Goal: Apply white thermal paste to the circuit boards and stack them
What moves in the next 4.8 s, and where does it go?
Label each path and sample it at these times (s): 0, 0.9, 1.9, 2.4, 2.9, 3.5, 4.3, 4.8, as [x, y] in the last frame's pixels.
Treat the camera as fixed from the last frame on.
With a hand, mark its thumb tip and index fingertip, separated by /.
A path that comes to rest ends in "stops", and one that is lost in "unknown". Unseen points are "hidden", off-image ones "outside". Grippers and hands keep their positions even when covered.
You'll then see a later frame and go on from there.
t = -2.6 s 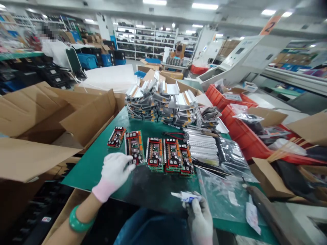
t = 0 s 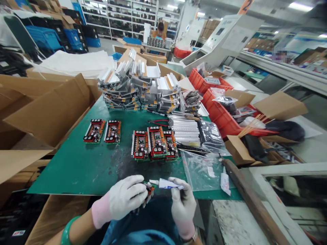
white thermal paste tube: [167, 184] [161, 182] [147, 186] [160, 191] [155, 192] [167, 201] [170, 197] [168, 189]
red circuit board: [144, 196] [139, 189] [139, 190] [141, 192] [140, 190] [138, 188] [135, 184] [127, 172]
left hand: [141, 194]/[145, 194] [137, 176]/[137, 169] [141, 197]/[137, 179] [141, 215]/[142, 181] [143, 225]/[143, 190] [144, 209]/[140, 199] [140, 208]/[137, 205] [131, 195]/[129, 190]
right hand: [174, 185]/[172, 183] [166, 184]/[165, 179] [152, 190]/[146, 189] [167, 192]/[164, 190] [162, 191]/[159, 192] [172, 200]/[171, 195] [175, 195]/[175, 193] [174, 185]/[173, 184]

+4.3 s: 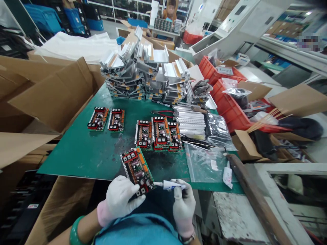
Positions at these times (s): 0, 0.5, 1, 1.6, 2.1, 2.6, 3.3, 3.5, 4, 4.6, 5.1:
white thermal paste tube: [171, 185] [169, 178] [173, 170] [172, 173] [168, 171] [163, 177] [159, 172] [154, 174] [148, 175] [159, 182] [155, 182]
red circuit board: [137, 171] [131, 160] [113, 118] stops
red circuit board: [144, 133] [144, 133] [144, 133] [140, 137] [140, 189] [140, 190] [139, 177] stops
left hand: [142, 193]/[139, 191] [133, 181]/[132, 177] [111, 124]/[108, 120] [139, 124]/[139, 123] [139, 176]/[143, 176] [140, 179]/[144, 178] [139, 166]/[139, 159] [140, 186]/[143, 165] [141, 186]/[141, 166] [139, 202]/[143, 170] [140, 211]/[143, 178]
right hand: [176, 184]/[176, 182] [176, 175]/[174, 174] [177, 168]/[176, 167] [183, 168]/[176, 168] [174, 174]/[172, 170] [170, 178]/[168, 179] [163, 174]/[162, 171] [160, 177]/[157, 176] [153, 177]/[149, 176] [165, 183]/[162, 183] [161, 183]/[158, 184]

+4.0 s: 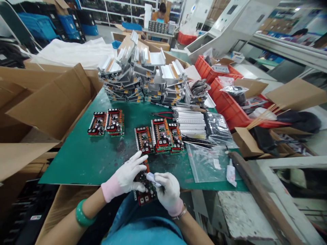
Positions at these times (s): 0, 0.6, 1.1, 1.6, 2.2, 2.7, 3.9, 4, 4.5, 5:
white thermal paste tube: [152, 178] [163, 185] [160, 186] [163, 186] [168, 193] [172, 183] [176, 170] [177, 169] [174, 172] [169, 173]
red circuit board: [144, 183] [145, 182] [144, 182] [143, 181] [138, 174] [137, 171] [94, 121] stops
red circuit board: [144, 140] [144, 140] [144, 140] [144, 140] [144, 140] [144, 140] [144, 140] [142, 142] [144, 173] [146, 192]
left hand: [145, 191]/[144, 170] [144, 207]/[146, 174] [146, 216]/[147, 182] [148, 205]/[146, 185] [142, 195]/[141, 193] [142, 193]/[140, 190] [132, 147]/[131, 139] [142, 153]/[141, 149] [143, 158]/[142, 154] [145, 179]/[149, 177]
right hand: [157, 180]/[153, 180] [169, 186]/[166, 186] [165, 186]/[163, 187] [168, 187]/[167, 183] [174, 196]/[172, 196] [177, 182]/[175, 181] [180, 169]/[178, 167] [181, 169]/[179, 167] [181, 168]/[177, 168] [174, 173]/[172, 170]

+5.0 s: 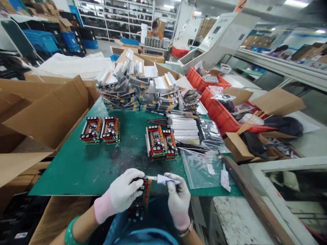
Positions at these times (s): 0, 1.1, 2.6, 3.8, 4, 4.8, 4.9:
white thermal paste tube: [164, 180] [161, 178] [147, 187] [156, 192] [163, 195] [167, 189] [165, 189]
red circuit board: [139, 199] [138, 187] [138, 189] [138, 187] [138, 187] [131, 178] [130, 176]
left hand: [139, 186]/[143, 185] [137, 172]/[138, 168] [139, 195]/[139, 177] [138, 212]/[141, 190] [138, 208]/[136, 202] [135, 199]/[134, 197] [135, 197]/[133, 195]
right hand: [169, 180]/[167, 177] [165, 178]/[164, 176] [153, 190]/[148, 191] [161, 194]/[159, 191] [165, 196]/[165, 191] [170, 188]/[169, 188] [169, 187]/[168, 187]

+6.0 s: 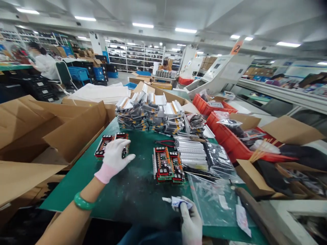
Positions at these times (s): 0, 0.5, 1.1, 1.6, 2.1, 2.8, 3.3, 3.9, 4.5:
white thermal paste tube: [178, 202] [178, 203] [178, 212] [176, 214] [176, 213] [161, 208] [157, 206] [167, 212] [164, 218]
red circuit board: [162, 162] [163, 162] [152, 226] [152, 222] [152, 221] [149, 212] stops
left hand: [134, 154]/[130, 143] [158, 148]/[159, 147] [149, 214]/[154, 214] [149, 213]/[153, 210] [151, 212]/[155, 209] [146, 219]/[151, 196] [146, 219]/[148, 198] [148, 228]/[150, 200] outside/[152, 214]
right hand: [182, 201]/[179, 200] [187, 201]/[179, 197] [183, 212]/[181, 213] [182, 214]/[179, 217] [181, 213]/[178, 215] [165, 210]/[161, 208] [161, 208]/[154, 206] [171, 215]/[168, 211] [167, 218]/[164, 217]

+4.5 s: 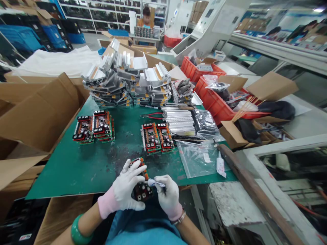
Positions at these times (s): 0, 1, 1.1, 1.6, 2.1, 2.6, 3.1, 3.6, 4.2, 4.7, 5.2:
white thermal paste tube: [154, 183] [168, 190] [167, 190] [170, 183] [165, 182] [173, 167] [170, 163] [172, 165] [169, 177] [167, 180] [171, 166]
red circuit board: [141, 180] [138, 176] [137, 176] [134, 174] [131, 174] [74, 128] [79, 126] stops
red circuit board: [150, 137] [150, 137] [150, 137] [150, 137] [150, 137] [150, 137] [150, 137] [147, 138] [142, 192] [143, 192] [145, 182]
left hand: [143, 205]/[143, 182] [144, 197]/[140, 193] [144, 195]/[139, 192] [141, 192]/[137, 192] [138, 194]/[136, 190] [65, 142]/[66, 138] [124, 134]/[123, 128] [142, 128]/[144, 126] [142, 181]/[146, 183] [145, 184]/[147, 182] [142, 169]/[142, 166]
right hand: [157, 182]/[154, 182] [170, 190]/[167, 189] [169, 190]/[167, 190] [171, 180]/[168, 180] [165, 179]/[165, 179] [174, 165]/[174, 164] [175, 164]/[172, 161] [178, 164]/[173, 161] [171, 177]/[168, 177] [172, 180]/[169, 180] [176, 168]/[171, 165]

